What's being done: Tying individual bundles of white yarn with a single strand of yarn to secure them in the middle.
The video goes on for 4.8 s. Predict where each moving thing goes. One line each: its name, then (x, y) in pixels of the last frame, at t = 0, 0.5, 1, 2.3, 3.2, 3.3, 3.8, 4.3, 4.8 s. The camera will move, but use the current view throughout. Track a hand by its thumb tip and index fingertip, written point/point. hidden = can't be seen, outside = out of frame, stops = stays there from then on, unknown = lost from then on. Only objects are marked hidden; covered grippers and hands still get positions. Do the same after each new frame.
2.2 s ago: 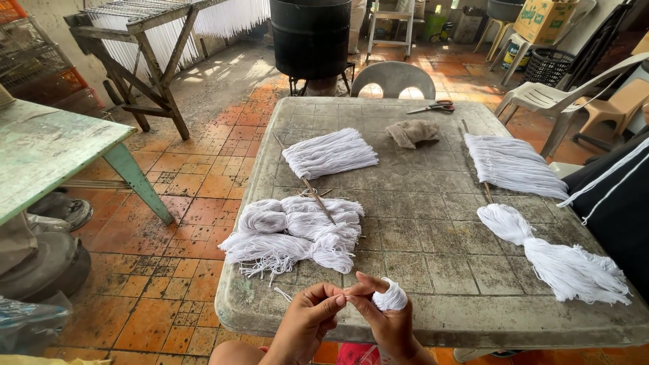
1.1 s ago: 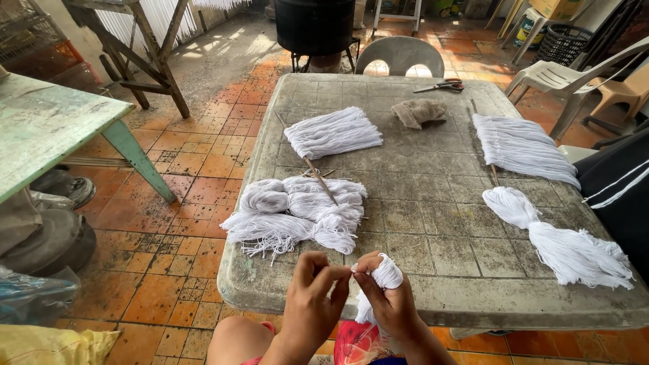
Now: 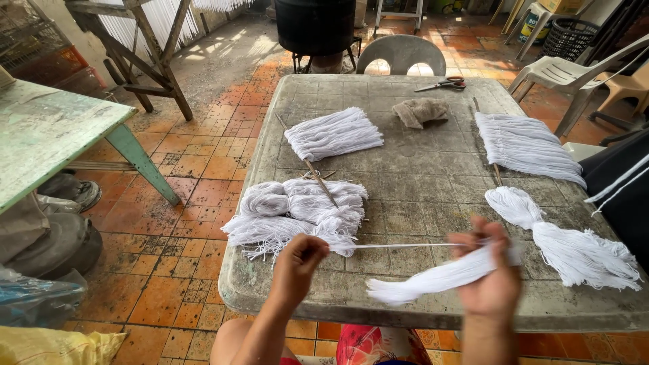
white yarn bundle: (454, 274) (402, 262) (423, 268) (396, 287) (418, 293) (417, 293) (415, 296) (415, 295) (425, 292)
white yarn strand: hidden hidden (376, 241) (293, 276) (352, 270) (351, 271) (348, 272) stops
left hand: (327, 252)/(327, 251) (335, 244)/(331, 241) (335, 246)/(333, 244) (357, 279)/(351, 237) (268, 266)/(270, 263) (281, 268)/(282, 265) (290, 276)/(286, 279) (288, 285)/(287, 283) (287, 274)/(281, 264)
right hand: (495, 245)/(490, 232) (355, 245)/(350, 236) (410, 251)/(410, 249) (363, 282)/(362, 270) (419, 250)/(414, 253) (418, 251)/(414, 254) (414, 254)/(408, 256) (412, 254)/(405, 259) (409, 262)/(411, 256)

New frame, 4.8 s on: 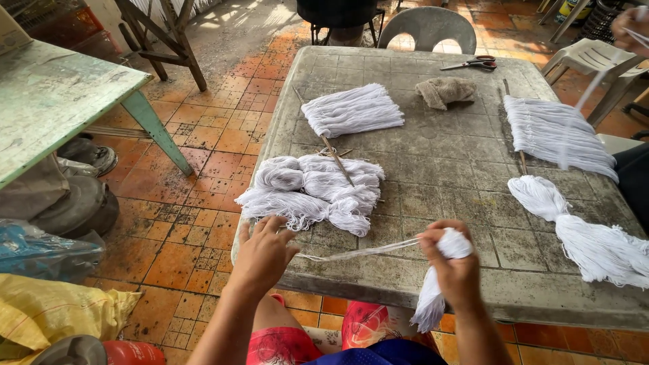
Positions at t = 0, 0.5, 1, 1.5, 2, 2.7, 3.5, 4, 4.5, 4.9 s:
white yarn bundle: (439, 274) (394, 274) (368, 293) (388, 275) (387, 274) (480, 252) (455, 229) (426, 247) (440, 276) (437, 276)
white yarn strand: (360, 251) (301, 256) (303, 256) (368, 250) (369, 252) (456, 233) hidden hidden hidden hidden
white yarn strand: hidden hidden hidden hidden hidden hidden (405, 203) (397, 266) (363, 251) (369, 252)
left hand: (299, 247)/(293, 237) (368, 252)/(369, 249) (372, 267)/(376, 268) (367, 257)/(364, 254) (366, 254)/(362, 255) (341, 221)/(343, 221) (337, 227)/(337, 214) (403, 259)/(403, 221) (290, 245)/(289, 254) (316, 242)/(315, 236)
right hand: (425, 243)/(428, 237) (375, 251)/(374, 246) (370, 255)/(362, 254) (377, 248)/(373, 249) (393, 246)/(385, 252) (551, 213)/(555, 199) (480, 180)/(475, 183) (396, 238)/(397, 239) (437, 241)/(434, 251) (438, 242)/(436, 247)

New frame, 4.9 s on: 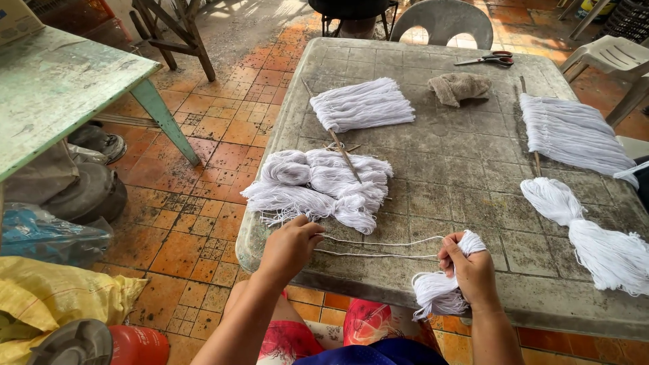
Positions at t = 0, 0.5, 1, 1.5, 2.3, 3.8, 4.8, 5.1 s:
white yarn bundle: (444, 276) (439, 279) (461, 272) (406, 268) (375, 282) (459, 265) (504, 233) (427, 242)
white yarn strand: (375, 249) (368, 251) (383, 241) (302, 257) (303, 253) (419, 231) hidden hidden
white yarn strand: hidden hidden hidden hidden hidden hidden (451, 212) (394, 243)
left hand: (322, 237)/(321, 231) (304, 245)/(300, 246) (305, 249)/(303, 245) (375, 256)/(380, 230) (372, 249)/(367, 252) (358, 231)/(355, 232) (345, 226)/(343, 209) (391, 250)/(392, 214)
right hand: (446, 242)/(443, 246) (436, 246)/(432, 249) (474, 245)/(475, 223) (372, 256)/(372, 236) (370, 251)/(369, 245) (531, 223)/(512, 211) (544, 189)/(545, 195) (396, 247)/(396, 236)

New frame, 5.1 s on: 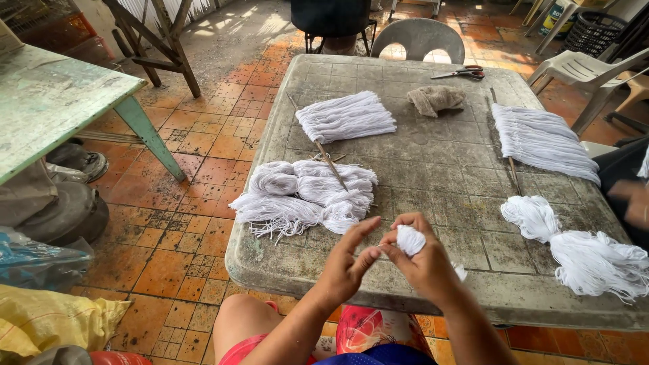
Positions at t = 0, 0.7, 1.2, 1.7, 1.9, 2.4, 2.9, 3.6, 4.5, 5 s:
white yarn bundle: (414, 243) (425, 275) (426, 275) (429, 283) (446, 273) (398, 258) (374, 290) (380, 275) (366, 280) (418, 243)
white yarn strand: (382, 246) (354, 252) (362, 251) (368, 249) (366, 239) (302, 257) (300, 256) (362, 254) (347, 234) (382, 257)
left hand: (380, 251)/(379, 218) (281, 240)/(279, 244) (299, 245)/(295, 246) (306, 254)/(304, 244) (288, 241)/(287, 233) (375, 259)/(376, 239) (372, 272)/(376, 271) (362, 257)/(356, 258) (363, 252)/(364, 254) (330, 228)/(333, 216)
right hand: (384, 249)/(384, 239) (434, 239)/(431, 243) (434, 240)/(430, 242) (450, 241)/(449, 248) (447, 238)/(444, 239) (369, 255)/(368, 249) (370, 258)/(366, 269) (367, 251)/(363, 253) (349, 307)/(353, 301) (396, 217)/(394, 209)

